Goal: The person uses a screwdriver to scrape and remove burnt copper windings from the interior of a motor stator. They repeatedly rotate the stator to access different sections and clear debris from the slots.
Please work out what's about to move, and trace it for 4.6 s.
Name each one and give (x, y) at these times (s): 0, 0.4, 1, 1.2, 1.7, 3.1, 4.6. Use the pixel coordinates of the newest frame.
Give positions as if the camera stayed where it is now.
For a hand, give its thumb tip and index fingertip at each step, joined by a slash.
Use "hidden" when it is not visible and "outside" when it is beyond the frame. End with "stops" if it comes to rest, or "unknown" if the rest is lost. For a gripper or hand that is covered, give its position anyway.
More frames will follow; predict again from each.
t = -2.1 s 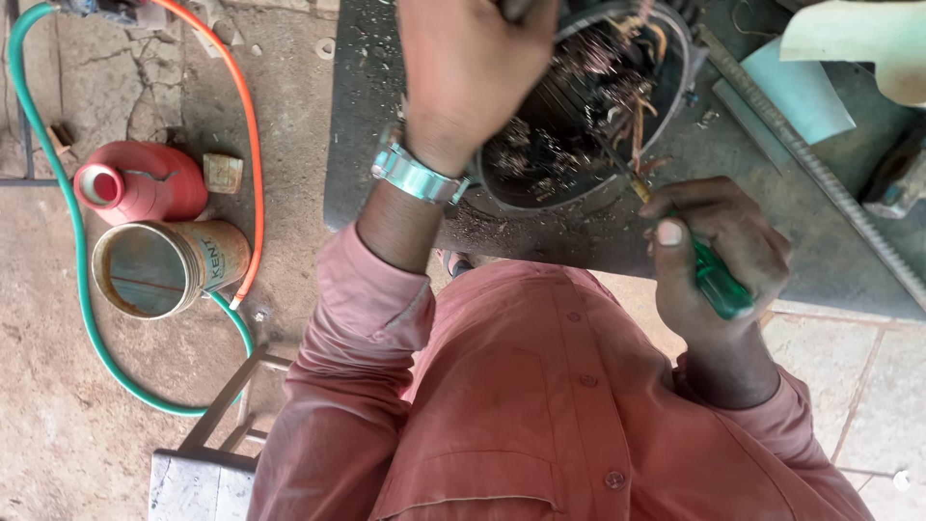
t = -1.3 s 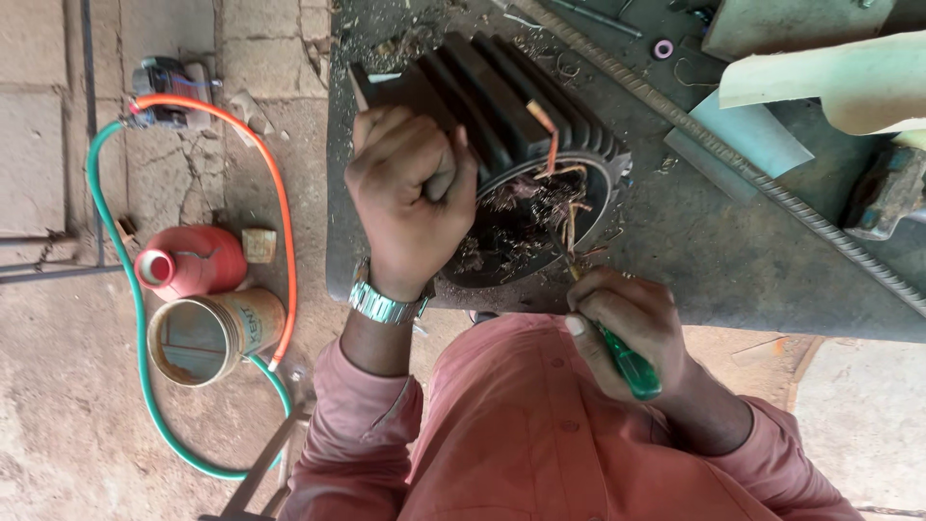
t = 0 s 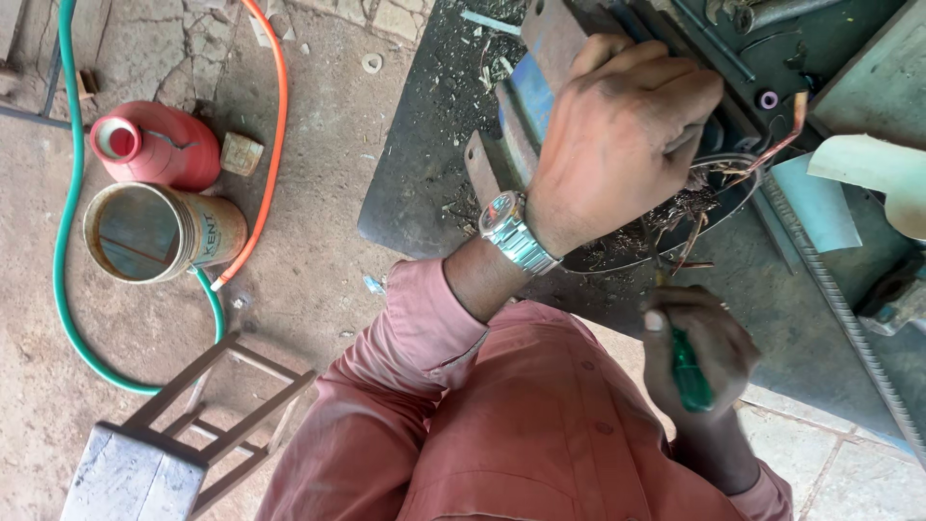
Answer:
finned motor stator with copper windings: (615, 130) (630, 130) (668, 136) (676, 132) (694, 129) (721, 140) (714, 128)
green-handled screwdriver: (673, 326) (686, 331) (700, 332) (702, 330) (707, 328) (722, 301) (713, 296)
left hand: (686, 122)/(694, 112) (681, 124)/(677, 121) (668, 128)/(653, 148) (672, 126)/(643, 162) (670, 139)/(645, 185) (666, 116)/(632, 173) (658, 97)/(622, 151)
right hand: (652, 308)/(659, 325) (667, 313)/(677, 331) (680, 317)/(691, 332) (680, 318)/(695, 335) (685, 313)/(696, 330) (701, 291)/(700, 302) (691, 301)/(691, 290)

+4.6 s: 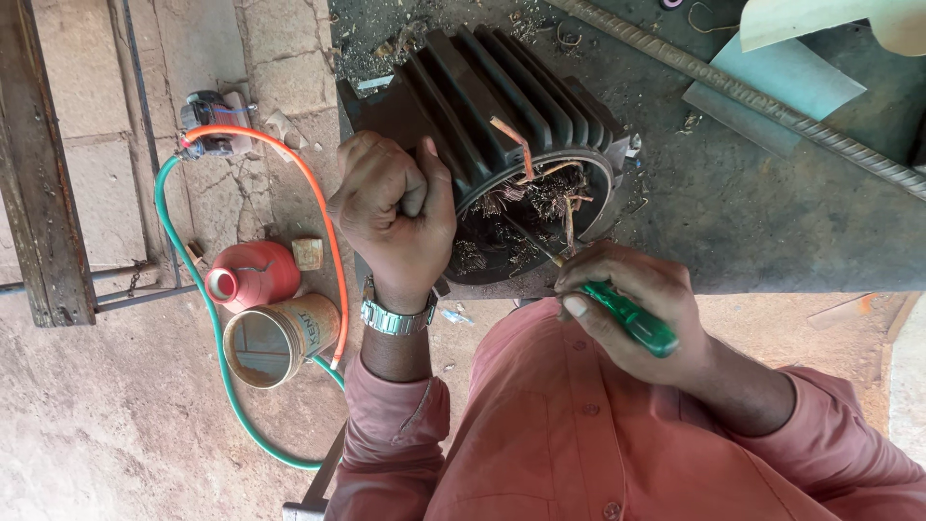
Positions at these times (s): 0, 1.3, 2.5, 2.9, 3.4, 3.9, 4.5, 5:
finned motor stator with copper windings: (492, 145) (455, 157) (487, 147) (516, 159) (559, 166) (486, 180) (504, 190) (562, 183)
green-handled screwdriver: (590, 287) (520, 295) (671, 269) (709, 261) (870, 256) (575, 281) (504, 179) (769, 208)
left hand: (429, 143)/(404, 209) (426, 158)/(406, 221) (437, 78)/(416, 122) (619, 121)/(606, 101) (718, 174)/(703, 163) (536, 218)/(533, 164) (479, 243)/(450, 182) (557, 296)/(505, 226)
right hand: (569, 299)/(567, 288) (517, 297)/(492, 238) (606, 243)/(599, 224) (645, 220)/(675, 154) (808, 203)/(814, 163) (564, 224)/(579, 211) (459, 163)/(509, 130) (703, 202)/(737, 174)

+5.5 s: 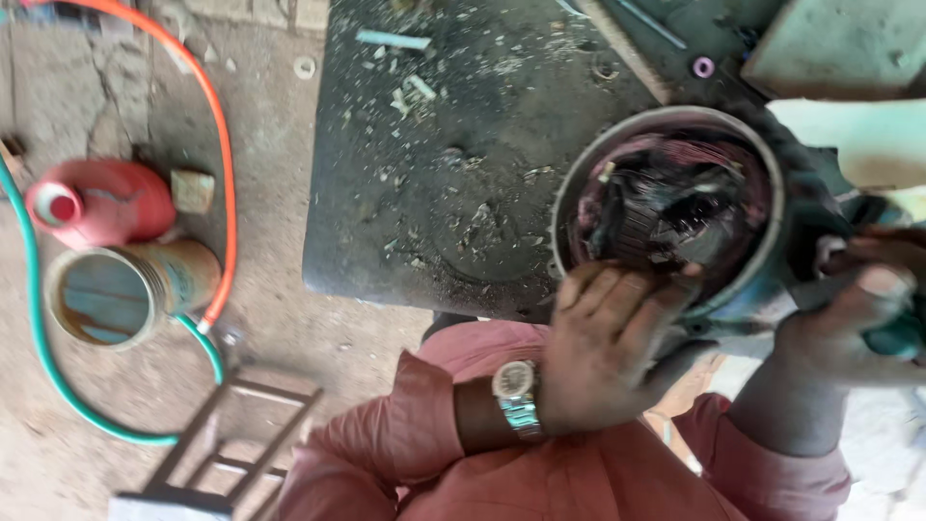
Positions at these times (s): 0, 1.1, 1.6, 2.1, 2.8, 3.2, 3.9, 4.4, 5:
finned motor stator with copper windings: (694, 224) (736, 246) (701, 259) (693, 256) (678, 249) (678, 251) (689, 254) (678, 257) (695, 251)
green-handled screwdriver: (897, 333) (862, 362) (837, 383) (821, 369) (795, 345) (827, 350) (830, 342) (822, 354) (863, 335)
left hand: (707, 358)/(689, 277) (525, 345)/(518, 335) (368, 307)/(377, 304) (167, 314)/(179, 305) (533, 264)/(518, 247) (523, 272)/(519, 275) (573, 345)/(574, 344) (548, 356)/(547, 356) (564, 317)/(565, 195)
right hand: (884, 274)/(864, 254) (783, 333)/(805, 286) (771, 353)/(788, 306) unknown

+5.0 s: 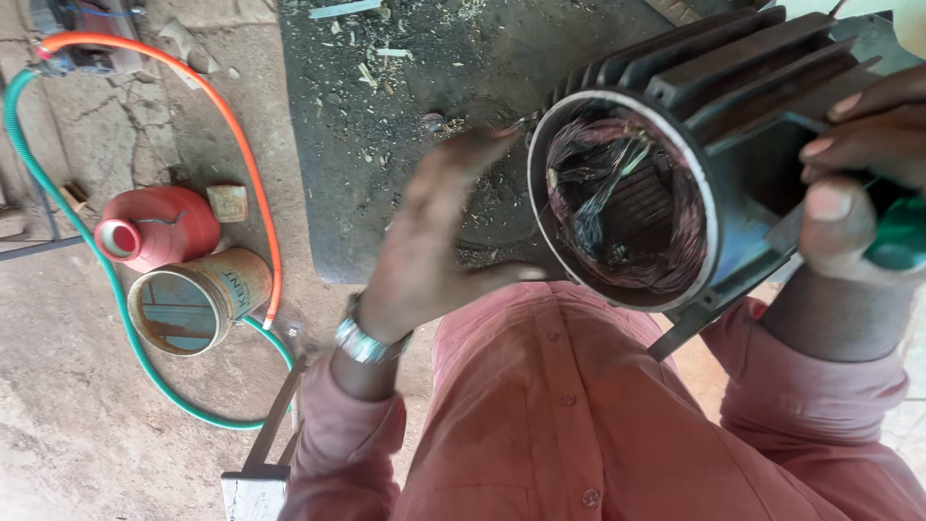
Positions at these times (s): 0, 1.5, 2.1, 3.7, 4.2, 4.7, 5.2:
finned motor stator with copper windings: (687, 171) (764, 158) (754, 165) (668, 196) (710, 204) (670, 201) (625, 197)
green-handled screwdriver: (897, 232) outside outside hidden (889, 263) (698, 302) hidden
left hand: (537, 272)/(489, 150) (592, 187)/(621, 62) (573, 195)/(579, 172) (558, 182)/(556, 168) (559, 209)/(547, 160) (535, 219)/(526, 203) (570, 213)/(558, 186)
right hand: (795, 191)/(814, 152) (838, 188)/(861, 143) (827, 185)/(852, 151) unknown

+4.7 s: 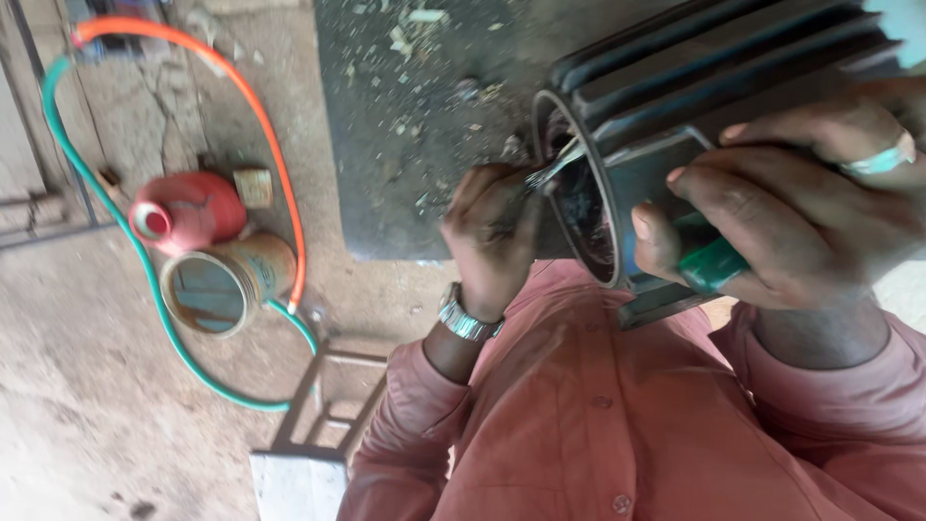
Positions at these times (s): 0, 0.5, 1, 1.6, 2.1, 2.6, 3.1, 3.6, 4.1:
finned motor stator with copper windings: (687, 159) (638, 159) (687, 162) (736, 154) (760, 130) (758, 138) (771, 140) (776, 132) (730, 146)
green-handled screwdriver: (716, 265) hidden hidden hidden outside outside outside outside (915, 226)
left hand: (544, 188)/(534, 171) (580, 180)/(566, 151) (586, 188)/(554, 144) (650, 166)/(576, 94) (638, 179)/(604, 110) (660, 178)/(580, 97) (655, 183)/(612, 110) (645, 191)/(604, 121) (645, 188)/(601, 123)
right hand: (651, 200)/(693, 166) (630, 238)/(658, 216) (784, 237)/(808, 221) (918, 221)/(921, 194) (805, 235)/(855, 159) (846, 192)/(867, 146) (846, 214)/(881, 149) (835, 192)/(884, 135) (816, 191)/(820, 144)

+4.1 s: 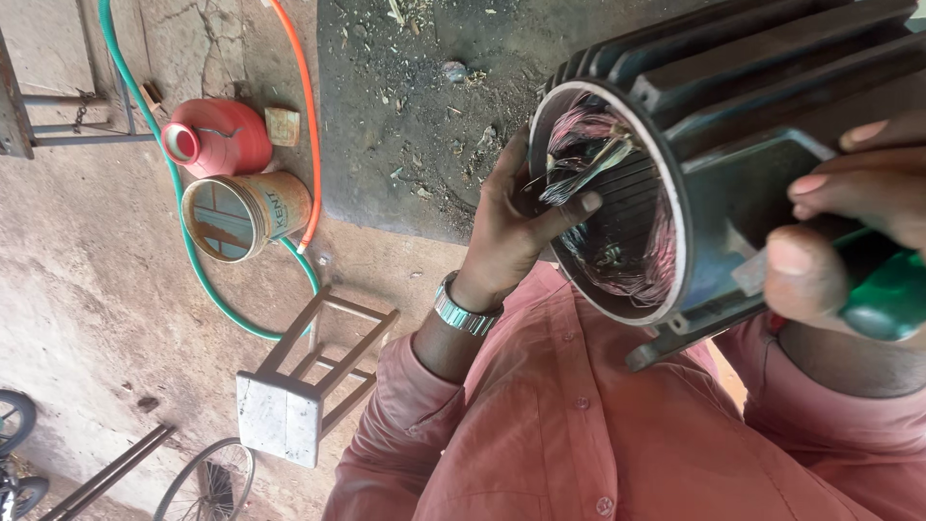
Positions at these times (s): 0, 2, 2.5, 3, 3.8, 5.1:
finned motor stator with copper windings: (702, 174) (670, 211) (679, 203) (699, 196) (729, 223) (719, 210)
green-handled screwdriver: (886, 294) hidden hidden hidden outside outside
left hand: (593, 201)/(567, 128) (556, 196)/(550, 148) (567, 191)/(558, 135) (585, 203)/(576, 147) (594, 195)/(594, 131) (441, 197)/(425, 219)

